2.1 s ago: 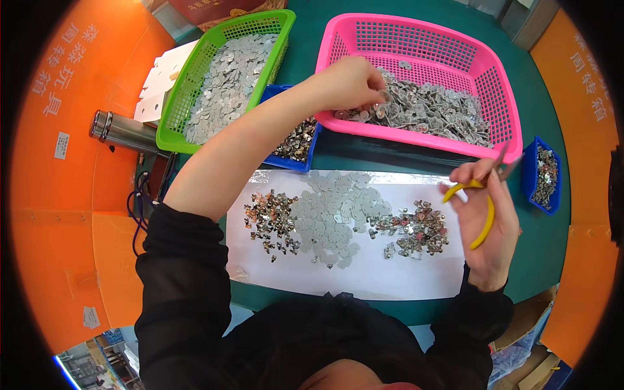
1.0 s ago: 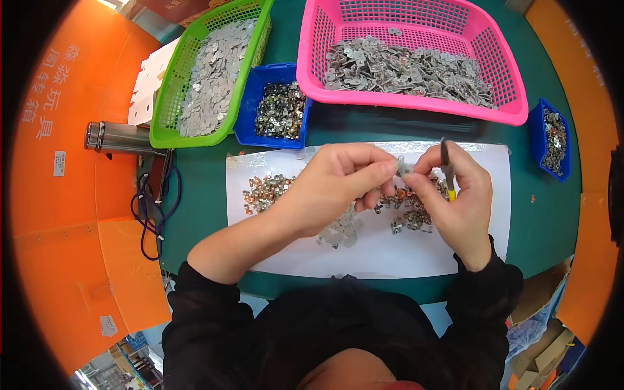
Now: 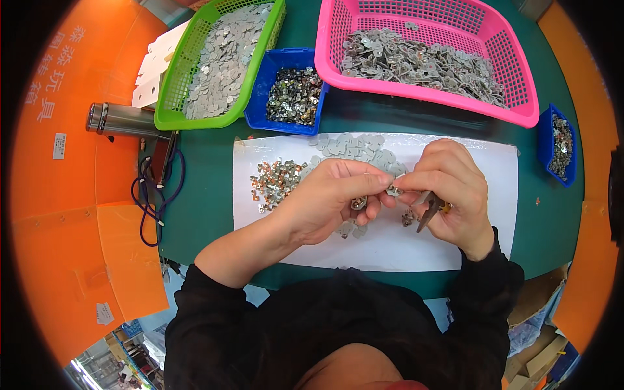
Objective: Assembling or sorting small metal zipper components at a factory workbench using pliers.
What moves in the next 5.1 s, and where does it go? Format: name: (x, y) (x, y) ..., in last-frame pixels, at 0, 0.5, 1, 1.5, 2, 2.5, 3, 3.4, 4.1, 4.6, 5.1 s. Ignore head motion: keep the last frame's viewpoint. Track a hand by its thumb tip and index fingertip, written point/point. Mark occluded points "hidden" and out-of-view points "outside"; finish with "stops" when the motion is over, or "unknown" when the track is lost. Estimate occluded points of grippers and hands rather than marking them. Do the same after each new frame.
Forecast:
yellow-handled pliers: (435, 205) (484, 153) (467, 160) (435, 178) (437, 180) (431, 211) (440, 189) (427, 185) (427, 181) (429, 189) (428, 179)
small grey plate with metal clip: (393, 190) (448, 121) hidden hidden hidden hidden hidden hidden hidden hidden hidden
small grey plate with metal clip: (359, 203) (366, 190) (371, 171) (397, 170) (396, 171) (389, 200) (378, 187) (385, 184) (383, 184) (386, 195) (386, 188)
left hand: (385, 175)/(394, 188) (372, 160)/(396, 158) (370, 156)/(386, 155) (381, 168)/(390, 163) (382, 173)/(388, 164) (374, 187)/(382, 192) (373, 187)/(379, 190) (373, 186)/(372, 181) (370, 190)/(376, 181) (368, 192)/(378, 184) (375, 191)/(382, 181)
right hand: (407, 196)/(408, 183) (458, 134)/(463, 123) (428, 159)/(443, 140) (397, 183)/(406, 169) (404, 178)/(409, 165) (399, 198)/(406, 186) (404, 192)/(409, 186) (394, 191)/(398, 186) (392, 191)/(391, 175) (394, 196)/(391, 184) (389, 193)/(392, 179)

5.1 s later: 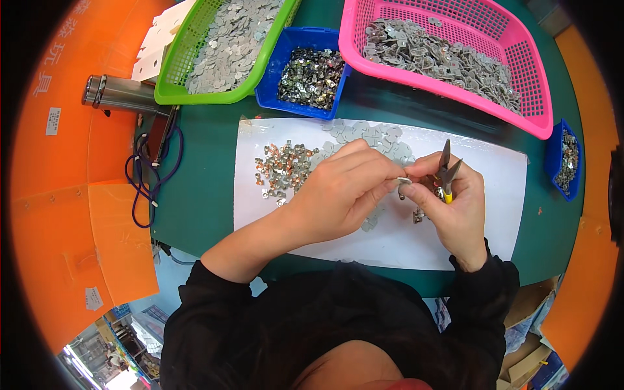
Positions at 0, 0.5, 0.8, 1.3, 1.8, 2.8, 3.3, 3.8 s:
yellow-handled pliers: (446, 177) (427, 183) (417, 193) (414, 198) (414, 206) (414, 201) (409, 202) (460, 148)
small grey plate with metal clip: (403, 182) (386, 171) (390, 177) (384, 182) (380, 195) (378, 189) (380, 187) (442, 123)
left hand: (391, 184)/(400, 175) (375, 169)/(373, 177) (382, 174)/(378, 178) (376, 181)/(371, 180) (373, 193)/(370, 191) (367, 186)/(369, 184) (371, 185)/(369, 185) (347, 137)/(372, 139)
right hand: (405, 188)/(409, 174) (419, 188)/(416, 193) (411, 196)/(406, 195) (408, 201)/(404, 193) (400, 217)/(403, 201) (395, 208)/(403, 192) (403, 205)/(398, 195) (459, 148)/(446, 152)

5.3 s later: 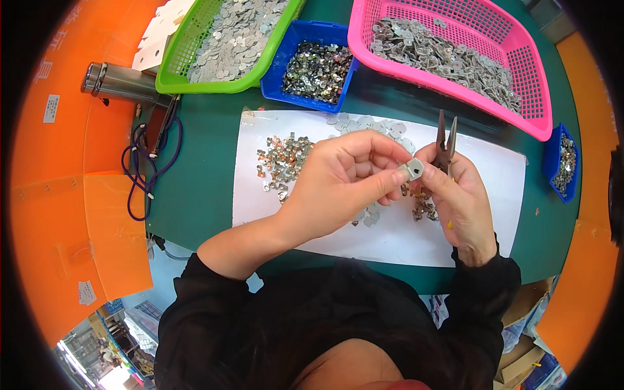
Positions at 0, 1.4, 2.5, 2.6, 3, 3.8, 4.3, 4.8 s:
yellow-handled pliers: (444, 161) (445, 177) (416, 183) (416, 184) (416, 184) (409, 182) (413, 173) (510, 157)
small grey plate with metal clip: (413, 170) (407, 189) (387, 170) (387, 170) (386, 171) (381, 170) (388, 161) (393, 116)
left hand: (402, 178)/(404, 159) (383, 195)/(399, 188) (379, 175)/(378, 163) (378, 176)/(378, 163) (377, 177)/(379, 165) (371, 175)/(371, 166) (380, 164)/(378, 160) (389, 119)/(383, 115)
right hand: (421, 167)/(415, 167) (413, 189)/(411, 188) (416, 181)/(410, 176) (415, 182)/(410, 177) (411, 185)/(406, 180) (405, 186)/(401, 181) (414, 175)/(410, 173) (539, 139)/(517, 140)

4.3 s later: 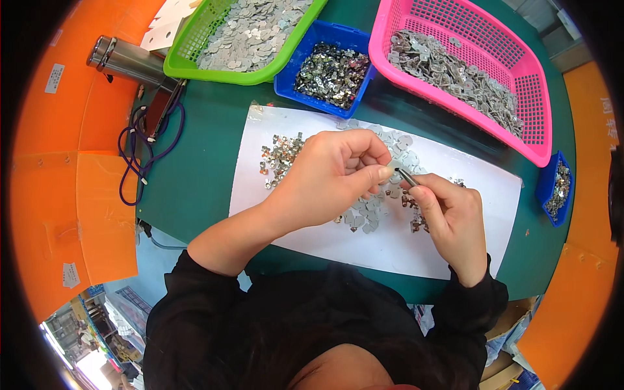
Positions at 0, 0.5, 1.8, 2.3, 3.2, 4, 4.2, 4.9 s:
yellow-handled pliers: (416, 185) (510, 179) (509, 176) (496, 191) (475, 182) (462, 196) (455, 223) (457, 198)
small grey plate with metal clip: (394, 171) (407, 128) hidden hidden hidden hidden hidden hidden
small grey plate with metal clip: hidden hidden (428, 54) (443, 122) (429, 179) (418, 175) (416, 180) (400, 184)
left hand: (388, 173)/(385, 169) (404, 131)/(397, 127) (425, 52)/(425, 49) (440, 112)/(446, 105) (417, 188)/(426, 152) (411, 171)/(421, 166) (396, 176)/(412, 168) (390, 177)/(396, 171)
right hand: (418, 187)/(413, 185) (538, 165)/(518, 164) (514, 166)/(502, 157) (463, 178)/(465, 165) (443, 176)/(444, 178) (427, 188)/(434, 184) (429, 189)/(442, 185) (434, 206)/(433, 196)

